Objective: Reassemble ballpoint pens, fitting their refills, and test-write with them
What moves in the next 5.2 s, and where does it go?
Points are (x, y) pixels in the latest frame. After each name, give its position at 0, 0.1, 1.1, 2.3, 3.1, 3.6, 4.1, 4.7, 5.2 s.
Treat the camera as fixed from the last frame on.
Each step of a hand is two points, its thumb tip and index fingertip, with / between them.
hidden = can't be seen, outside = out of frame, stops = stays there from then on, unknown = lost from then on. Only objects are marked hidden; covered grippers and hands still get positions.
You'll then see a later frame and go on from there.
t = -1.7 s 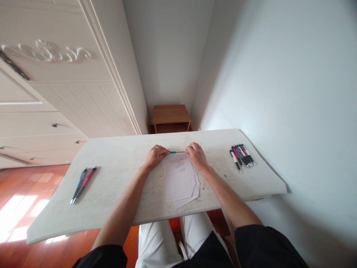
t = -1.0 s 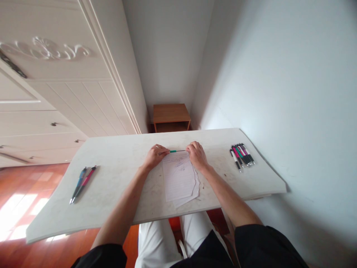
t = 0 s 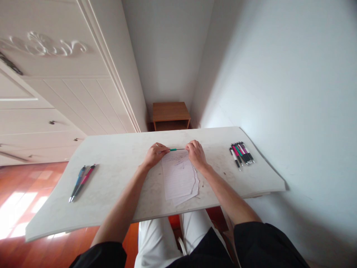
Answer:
right hand: (189, 147)/(186, 150) (188, 147)/(185, 150) (195, 150)/(195, 152) (191, 149)/(190, 150) (188, 151)/(188, 151) (186, 153)/(183, 151) (185, 152)/(182, 153) stops

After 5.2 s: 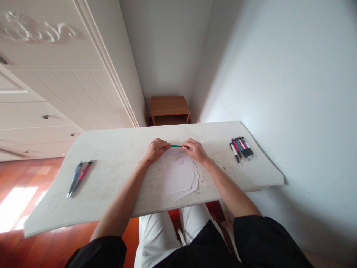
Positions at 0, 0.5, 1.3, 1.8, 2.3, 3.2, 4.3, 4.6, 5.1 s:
black pen grip section: (195, 152) (195, 152) (194, 144) (193, 144) (192, 145) (186, 147) (184, 146) stops
right hand: (183, 147)/(180, 147) (188, 144)/(187, 139) (196, 146)/(194, 145) (194, 147)/(192, 145) (192, 147)/(190, 145) (187, 149)/(185, 148) (183, 148)/(181, 147) (183, 147)/(182, 147) (185, 146)/(183, 146)

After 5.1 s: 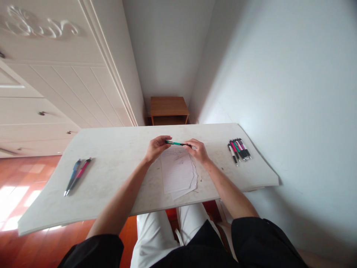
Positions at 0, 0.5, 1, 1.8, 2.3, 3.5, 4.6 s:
left hand: (172, 145)/(171, 138) (170, 140)/(170, 143) (168, 139)/(170, 143) (169, 141)/(170, 142) (168, 139)/(170, 144) stops

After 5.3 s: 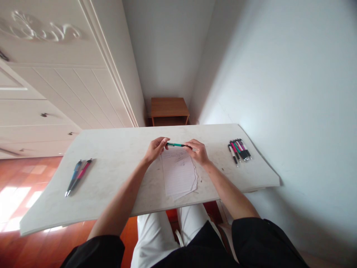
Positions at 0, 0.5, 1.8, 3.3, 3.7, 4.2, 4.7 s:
black pen grip section: (185, 145) (185, 146) (180, 140) stops
right hand: (185, 147)/(183, 146) (184, 147)/(182, 146) (190, 141)/(188, 140) (187, 142)/(186, 142) stops

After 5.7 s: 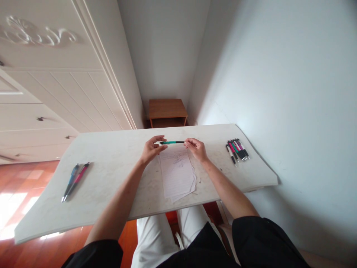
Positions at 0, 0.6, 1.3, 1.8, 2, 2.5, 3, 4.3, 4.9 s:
green ballpoint pen: (172, 142) (172, 143) (172, 144) (172, 144) (172, 145) (172, 145) (170, 144) (170, 151) (177, 156)
black pen grip section: (180, 142) (179, 143) (180, 143) (179, 143) (180, 144) (180, 144) (177, 146) (175, 158) (185, 165)
left hand: (168, 146)/(165, 137) (166, 143)/(165, 138) (168, 145)/(166, 141) (167, 144)/(167, 144) (167, 145)/(168, 144) (167, 146)/(169, 145) (163, 141)/(161, 136) (166, 141)/(163, 140) (171, 143)/(173, 146)
right hand: (186, 143)/(185, 143) (186, 143)/(185, 143) (186, 143)/(185, 143) (185, 144)/(184, 144) (185, 144)/(184, 144) (185, 144)/(184, 146) (181, 149)/(181, 148) (184, 144)/(180, 146) (177, 156)/(172, 146)

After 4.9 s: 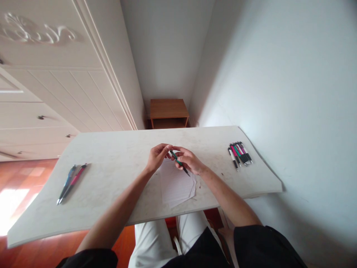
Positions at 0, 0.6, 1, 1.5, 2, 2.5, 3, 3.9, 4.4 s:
green ballpoint pen: (176, 159) (191, 152) (191, 151) (189, 152) (189, 154) (190, 153) (192, 151) (198, 150) (200, 150)
black pen grip section: (185, 169) (186, 166) (185, 166) (185, 168) (185, 170) (185, 169) (186, 168) (190, 163) (192, 163)
left hand: (171, 146)/(173, 149) (167, 144)/(168, 148) (169, 145)/(169, 150) (170, 146)/(169, 151) (170, 147)/(170, 151) (170, 147)/(169, 151) (170, 148)/(169, 151) (163, 147)/(163, 151) (163, 146)/(162, 150)
right hand: (177, 160)/(171, 149) (192, 143)/(189, 148) (193, 142)/(190, 145) (190, 144)/(186, 149) (189, 145)/(185, 149) (191, 145)/(186, 147) (193, 144)/(187, 146) (201, 143)/(195, 143) (202, 145)/(197, 143)

